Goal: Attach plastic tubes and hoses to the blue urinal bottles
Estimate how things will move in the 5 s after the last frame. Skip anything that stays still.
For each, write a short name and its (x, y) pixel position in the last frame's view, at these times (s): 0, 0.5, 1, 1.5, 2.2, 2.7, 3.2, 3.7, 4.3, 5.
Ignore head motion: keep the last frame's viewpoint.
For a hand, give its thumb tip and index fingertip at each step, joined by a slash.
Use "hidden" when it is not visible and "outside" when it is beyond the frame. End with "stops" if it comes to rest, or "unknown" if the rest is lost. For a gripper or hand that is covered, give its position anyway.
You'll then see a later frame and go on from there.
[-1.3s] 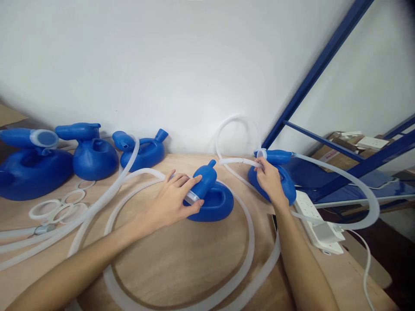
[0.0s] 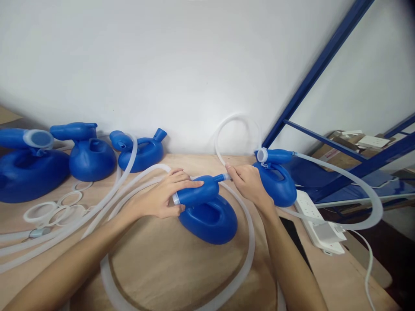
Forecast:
translucent corrugated hose: (282, 298) (259, 275) (236, 193) (253, 236) (255, 243) (253, 239) (254, 239) (245, 203) (242, 201) (248, 211)
left hand: (187, 206)/(203, 186) (187, 204)/(202, 186) (186, 194)/(201, 178) (190, 196)/(202, 177) (192, 195)/(203, 178) stops
right hand: (228, 164)/(237, 182) (215, 165)/(225, 172) (206, 164)/(216, 177) (211, 161)/(210, 171) (218, 167)/(216, 161) (212, 165)/(211, 163) (214, 167)/(211, 163) (210, 166)/(211, 164) (206, 167)/(206, 165) (207, 167)/(205, 169)

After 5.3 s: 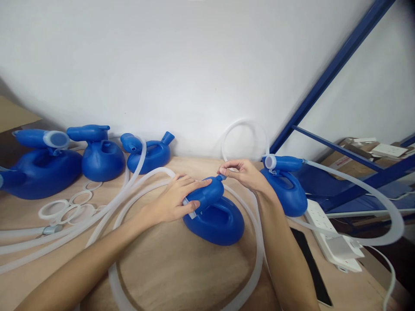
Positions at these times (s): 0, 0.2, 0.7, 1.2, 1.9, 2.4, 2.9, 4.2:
blue urinal bottle: (214, 215) (214, 214) (213, 216) (213, 216) (214, 216) (216, 216) (219, 216) (204, 159)
translucent corrugated hose: (257, 216) (258, 218) (255, 207) (259, 213) (265, 246) (269, 251) (223, 260) (223, 260)
left hand: (204, 202)/(212, 183) (204, 202)/(212, 183) (203, 201)/(212, 184) (203, 201)/(213, 184) (205, 211)/(213, 183) (182, 191)/(184, 176) (189, 205)/(194, 183) (200, 161)/(187, 149)
right hand: (217, 171)/(218, 174) (219, 170)/(219, 173) (216, 174)/(215, 175) (217, 172)/(217, 177) (221, 172)/(215, 170) (229, 181)/(222, 174) (235, 223)/(219, 180) (238, 206)/(231, 190)

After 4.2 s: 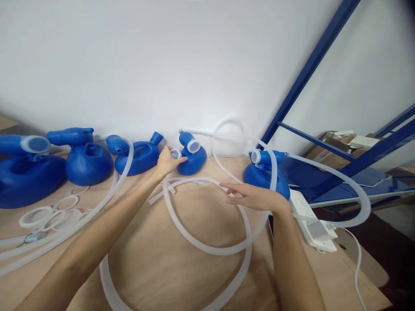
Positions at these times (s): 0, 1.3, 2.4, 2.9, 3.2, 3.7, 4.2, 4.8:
blue urinal bottle: (137, 156) hidden (103, 153) (108, 161) (112, 167) (122, 183) (202, 205) (196, 208)
right hand: (223, 200)/(218, 185) (211, 187)/(209, 178) (190, 232)/(183, 210) (196, 227)/(189, 205) (197, 225)/(191, 205) (192, 209)/(194, 168) (203, 180)/(217, 150) (203, 190)/(193, 182)

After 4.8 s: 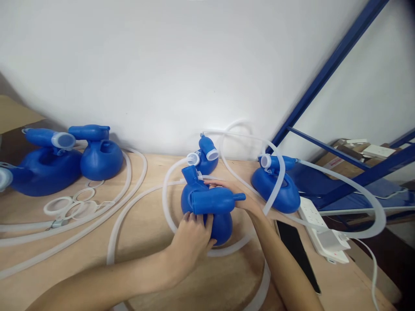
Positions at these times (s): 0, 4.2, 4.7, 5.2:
blue urinal bottle: (207, 207) (204, 202) (201, 202) (199, 201)
white plastic ring: hidden (172, 190) (164, 186) (164, 186)
left hand: (211, 238)/(209, 214) (188, 197)/(194, 184) unknown

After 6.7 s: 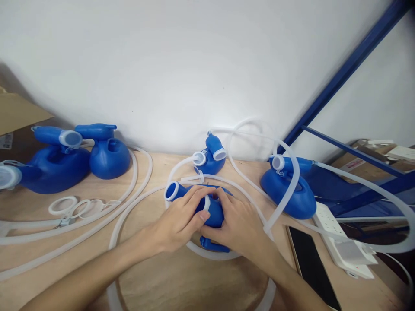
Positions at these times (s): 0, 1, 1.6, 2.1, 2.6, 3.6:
blue urinal bottle: (211, 216) (205, 212) (215, 225) (210, 206) (208, 207) (207, 209)
translucent corrugated hose: (268, 298) (268, 298) (268, 298) (268, 298) (268, 298) (290, 267)
white plastic ring: (205, 208) (187, 182) (195, 220) (195, 220) (203, 219) (216, 216)
left hand: (208, 210)/(218, 192) (188, 178)/(195, 183) (194, 229)/(212, 188) (199, 232)/(209, 208) (219, 223)/(229, 210) (182, 206)/(188, 188)
right hand: (197, 219)/(210, 199) (202, 215)/(207, 193) (222, 218)/(205, 204) (222, 196)/(216, 178) (222, 206)/(219, 202) (280, 169)/(278, 163)

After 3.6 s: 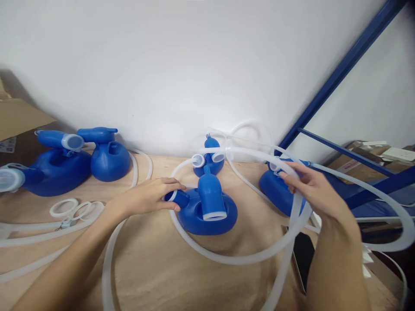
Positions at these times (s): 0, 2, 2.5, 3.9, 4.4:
translucent corrugated hose: (285, 263) (189, 233) (179, 241) (188, 247) (188, 245)
right hand: (276, 170)/(275, 164) (242, 239)/(218, 219) (230, 237)/(222, 219) (211, 211)/(205, 188) (211, 212)/(206, 185)

